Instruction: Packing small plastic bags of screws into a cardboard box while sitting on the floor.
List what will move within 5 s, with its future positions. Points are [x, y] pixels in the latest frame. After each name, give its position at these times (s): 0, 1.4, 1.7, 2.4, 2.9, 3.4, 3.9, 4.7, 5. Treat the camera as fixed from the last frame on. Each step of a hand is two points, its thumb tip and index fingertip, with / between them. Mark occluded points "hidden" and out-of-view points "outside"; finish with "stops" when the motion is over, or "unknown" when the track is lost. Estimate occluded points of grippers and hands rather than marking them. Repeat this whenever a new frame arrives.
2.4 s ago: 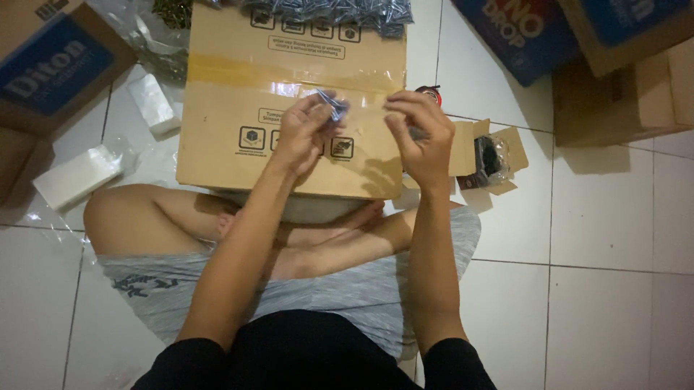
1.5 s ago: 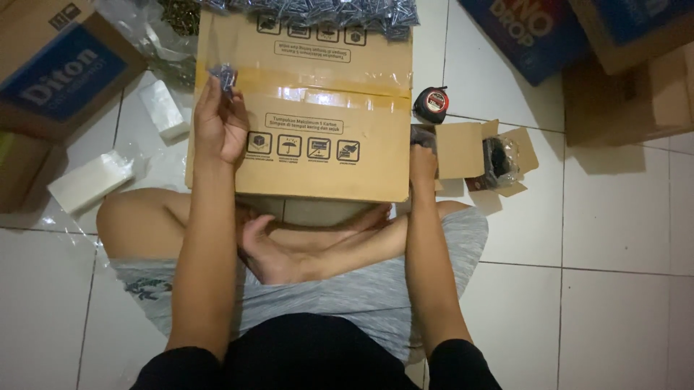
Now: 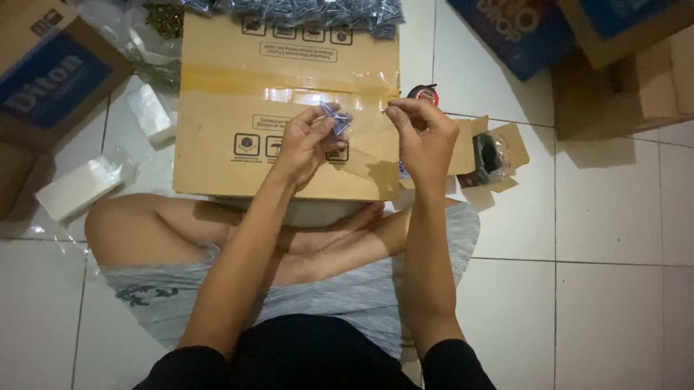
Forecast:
small clear plastic bag of screws: [338, 120] [215, 88] [222, 87] [339, 123] [323, 113] [215, 85] [221, 85] [339, 119] [339, 121]
left hand: [330, 120]/[333, 107] [205, 93]/[209, 79] [209, 91]/[214, 78] [332, 127]/[334, 111] [316, 117]/[319, 103] [208, 91]/[211, 82] [212, 88]/[215, 81] [333, 122]/[333, 105] [332, 125]/[335, 110]
right hand: [388, 108]/[392, 104] [404, 160]/[402, 164] [403, 156]/[408, 157] [382, 112]/[376, 108] [379, 112]/[374, 110] [400, 158]/[399, 164] [399, 155]/[400, 161] [411, 111]/[410, 107] [373, 136]/[372, 125]

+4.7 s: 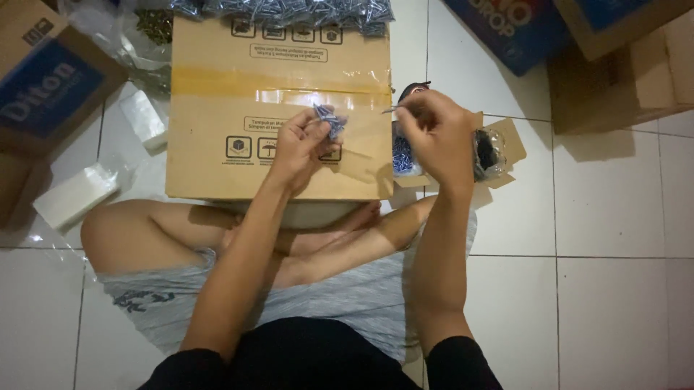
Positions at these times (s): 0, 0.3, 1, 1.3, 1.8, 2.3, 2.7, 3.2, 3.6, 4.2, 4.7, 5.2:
small clear plastic bag of screws: [332, 121] [332, 124] [248, 82] [246, 83] [254, 83] [281, 95] [332, 123] [308, 110] [229, 80] [236, 83] [263, 95] [324, 124]
left hand: [326, 125]/[327, 108] [326, 127]/[328, 113] [239, 86]/[241, 75] [236, 87]/[237, 76] [243, 87]/[246, 76] [274, 96]/[274, 85] [324, 125]/[325, 113] [296, 109]/[298, 99] [218, 84]/[226, 72] [223, 88]/[232, 75] [253, 95]/[255, 86] [318, 126]/[318, 116]
right hand: [402, 111]/[400, 108] [365, 137]/[363, 127] [402, 159]/[404, 148] [397, 154]/[398, 152] [399, 152]/[397, 155] [408, 124]/[410, 120] [359, 109]/[358, 122] [396, 94]/[386, 87] [405, 162]/[404, 164] [397, 153]/[400, 158] [409, 143]/[412, 140] [378, 108]/[387, 106]

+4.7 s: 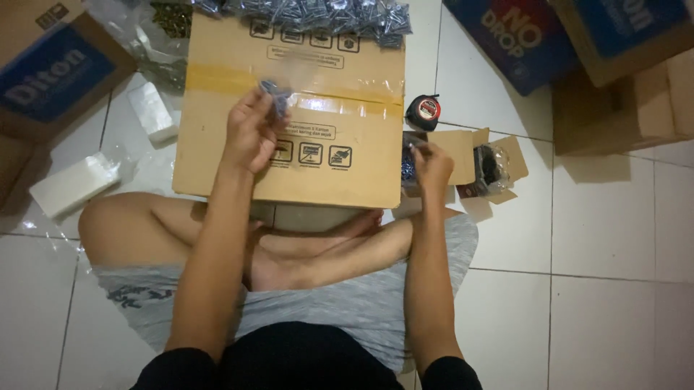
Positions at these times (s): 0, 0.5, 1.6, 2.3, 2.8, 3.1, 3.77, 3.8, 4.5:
small clear plastic bag of screws: [276, 95] [336, 128] [235, 71] [242, 71] [257, 76] [260, 76] [301, 101] [302, 101] [285, 89]
left hand: [267, 95]/[269, 86] [330, 130]/[330, 120] [225, 74]/[223, 65] [232, 75]/[232, 64] [248, 82]/[248, 73] [253, 82]/[252, 75] [299, 105]/[296, 87] [300, 105]/[297, 87] [280, 92]/[278, 79]
right hand: [415, 151]/[417, 148] [393, 117]/[402, 115] [410, 164]/[407, 166] [405, 162]/[403, 166] [402, 162]/[401, 166] [405, 164]/[400, 167] [368, 102]/[375, 96] [360, 100]/[368, 93] [413, 93]/[410, 85]

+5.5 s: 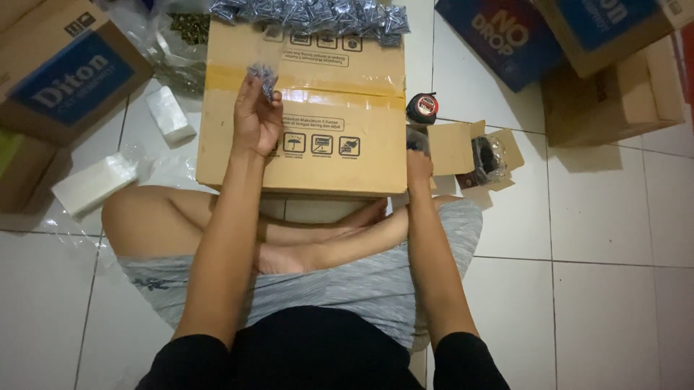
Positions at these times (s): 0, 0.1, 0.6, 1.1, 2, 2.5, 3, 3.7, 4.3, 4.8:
small clear plastic bag of screws: [264, 78] [264, 78] [321, 101] [346, 120] [285, 90] [232, 65] [232, 68] [240, 69] [342, 127] [347, 131]
left hand: [258, 83]/[258, 72] [258, 83]/[258, 73] [320, 102]/[317, 89] [345, 121]/[344, 107] [274, 84]/[277, 74] [221, 70]/[228, 55] [222, 73]/[229, 57] [230, 73]/[236, 62] [340, 126]/[338, 111] [342, 130]/[344, 117]
right hand: [403, 158]/[409, 162] [403, 157]/[408, 161] [422, 113]/[424, 106] [379, 105]/[372, 100] [420, 110]/[422, 107] [405, 153]/[410, 157] [404, 154]/[408, 159] [404, 147]/[407, 149] [410, 106]/[414, 95] [371, 120]/[370, 124]

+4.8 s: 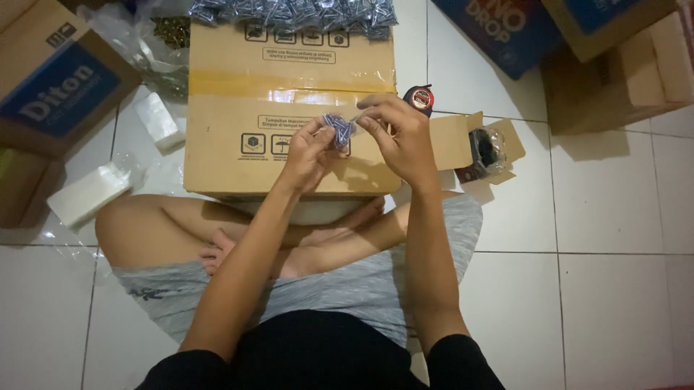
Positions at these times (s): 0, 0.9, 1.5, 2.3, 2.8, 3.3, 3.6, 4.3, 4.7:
small clear plastic bag of screws: [339, 129] [223, 75] [241, 82] [329, 115] [320, 116] [204, 77] [210, 77] [218, 80] [217, 79]
left hand: [333, 128]/[335, 114] [212, 77]/[226, 66] [226, 76]/[236, 72] [323, 113]/[326, 101] [315, 111]/[320, 104] [186, 75]/[202, 70] [195, 80]/[206, 70] [204, 80]/[214, 79] [205, 81]/[215, 78]
right hand: [359, 117]/[358, 121] [402, 150]/[406, 155] [404, 143]/[406, 142] [344, 121]/[345, 116] [356, 105]/[350, 97] [404, 157]/[401, 160] stops

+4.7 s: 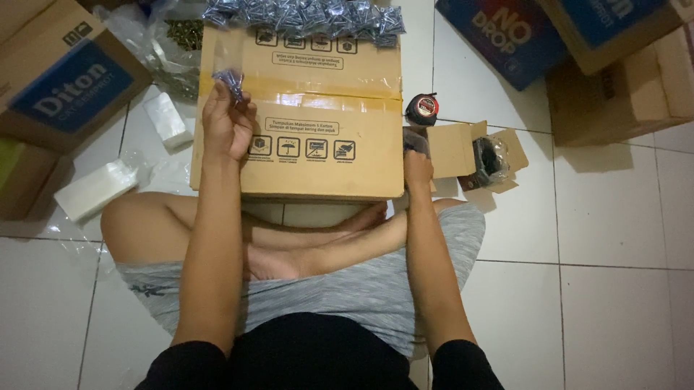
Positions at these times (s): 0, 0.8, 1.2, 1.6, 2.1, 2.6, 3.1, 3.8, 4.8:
small clear plastic bag of screws: [230, 82] [352, 126] [359, 131] [338, 123] [253, 83] [259, 84] [261, 85] [292, 100] [339, 129]
left hand: [218, 84]/[228, 82] [350, 126]/[352, 117] [350, 127]/[356, 124] [331, 116]/[336, 112] [243, 82]/[248, 78] [247, 83]/[253, 77] [251, 85]/[255, 81] [283, 98]/[285, 90] [333, 125]/[336, 119]
right hand: [409, 160]/[408, 165] [404, 116]/[401, 108] [377, 122]/[378, 132] [402, 117]/[398, 109] [406, 160]/[405, 162] [402, 156]/[405, 163] [403, 155]/[405, 164] [421, 143]/[417, 133] [365, 121]/[361, 124]

